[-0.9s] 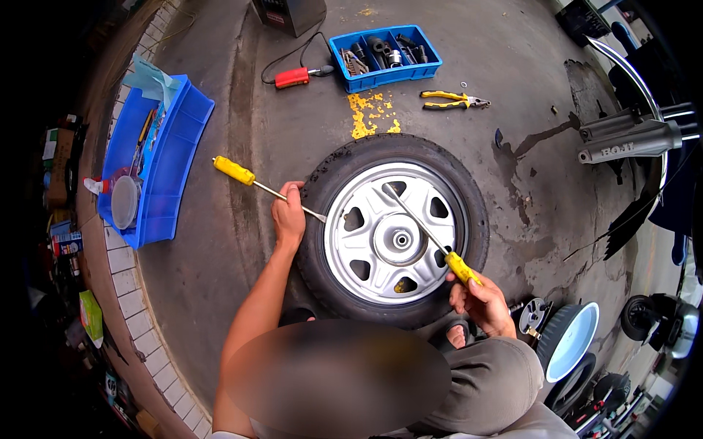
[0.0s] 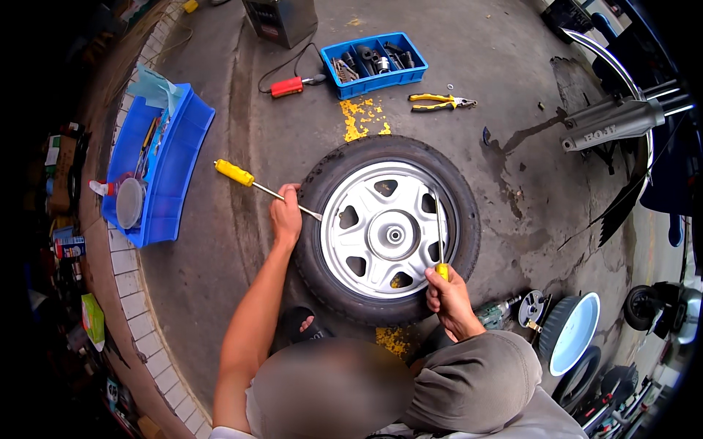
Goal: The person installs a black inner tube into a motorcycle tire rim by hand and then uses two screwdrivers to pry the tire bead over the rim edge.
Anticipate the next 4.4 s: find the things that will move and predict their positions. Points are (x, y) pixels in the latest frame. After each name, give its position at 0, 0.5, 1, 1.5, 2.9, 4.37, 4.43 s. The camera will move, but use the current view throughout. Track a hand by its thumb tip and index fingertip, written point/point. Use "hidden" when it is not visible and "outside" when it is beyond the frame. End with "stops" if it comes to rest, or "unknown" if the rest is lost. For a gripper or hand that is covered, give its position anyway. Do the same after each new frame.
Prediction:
yellow-handled flat screwdriver: (267, 190) (268, 190) (267, 189) (270, 192) (255, 221) stops
yellow-handled flat screwdriver: (440, 248) (429, 258) (424, 253) (507, 215) (417, 264) (419, 292) (421, 293)
left hand: (288, 185)/(296, 184) (289, 185)/(297, 185) (289, 184)/(297, 183) (292, 186)/(299, 188) (290, 204)/(290, 192) stops
right hand: (429, 270)/(428, 271) (429, 259)/(414, 267) (411, 244)/(411, 263) (515, 221)/(515, 222) (429, 262)/(435, 253) (424, 292)/(442, 275) (427, 305)/(440, 288)

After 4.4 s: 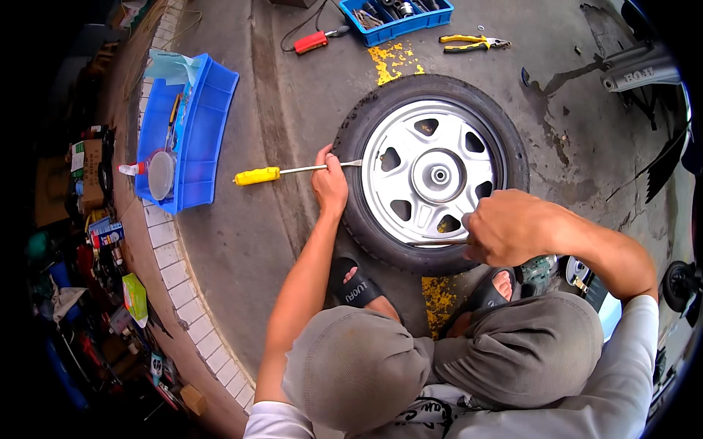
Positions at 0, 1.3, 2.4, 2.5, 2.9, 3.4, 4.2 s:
yellow-handled flat screwdriver: (294, 170) (292, 180) (357, 222) (377, 226) (406, 269) (407, 267) (345, 175)
yellow-handled flat screwdriver: (468, 237) (501, 242) (558, 201) (555, 219) hidden hidden (550, 263)
left hand: (329, 153)/(329, 143) (328, 157)/(325, 148) (382, 220)/(397, 218) (390, 235)/(404, 228) (380, 286)/(405, 272) (396, 276)/(406, 271) (360, 172)/(351, 174)
right hand: (474, 250)/(487, 233) (492, 257)/(502, 265) (547, 207)/(544, 213) (551, 229)/(549, 242) (518, 332)/(522, 343) (492, 359)/(496, 367) (540, 292)/(545, 285)

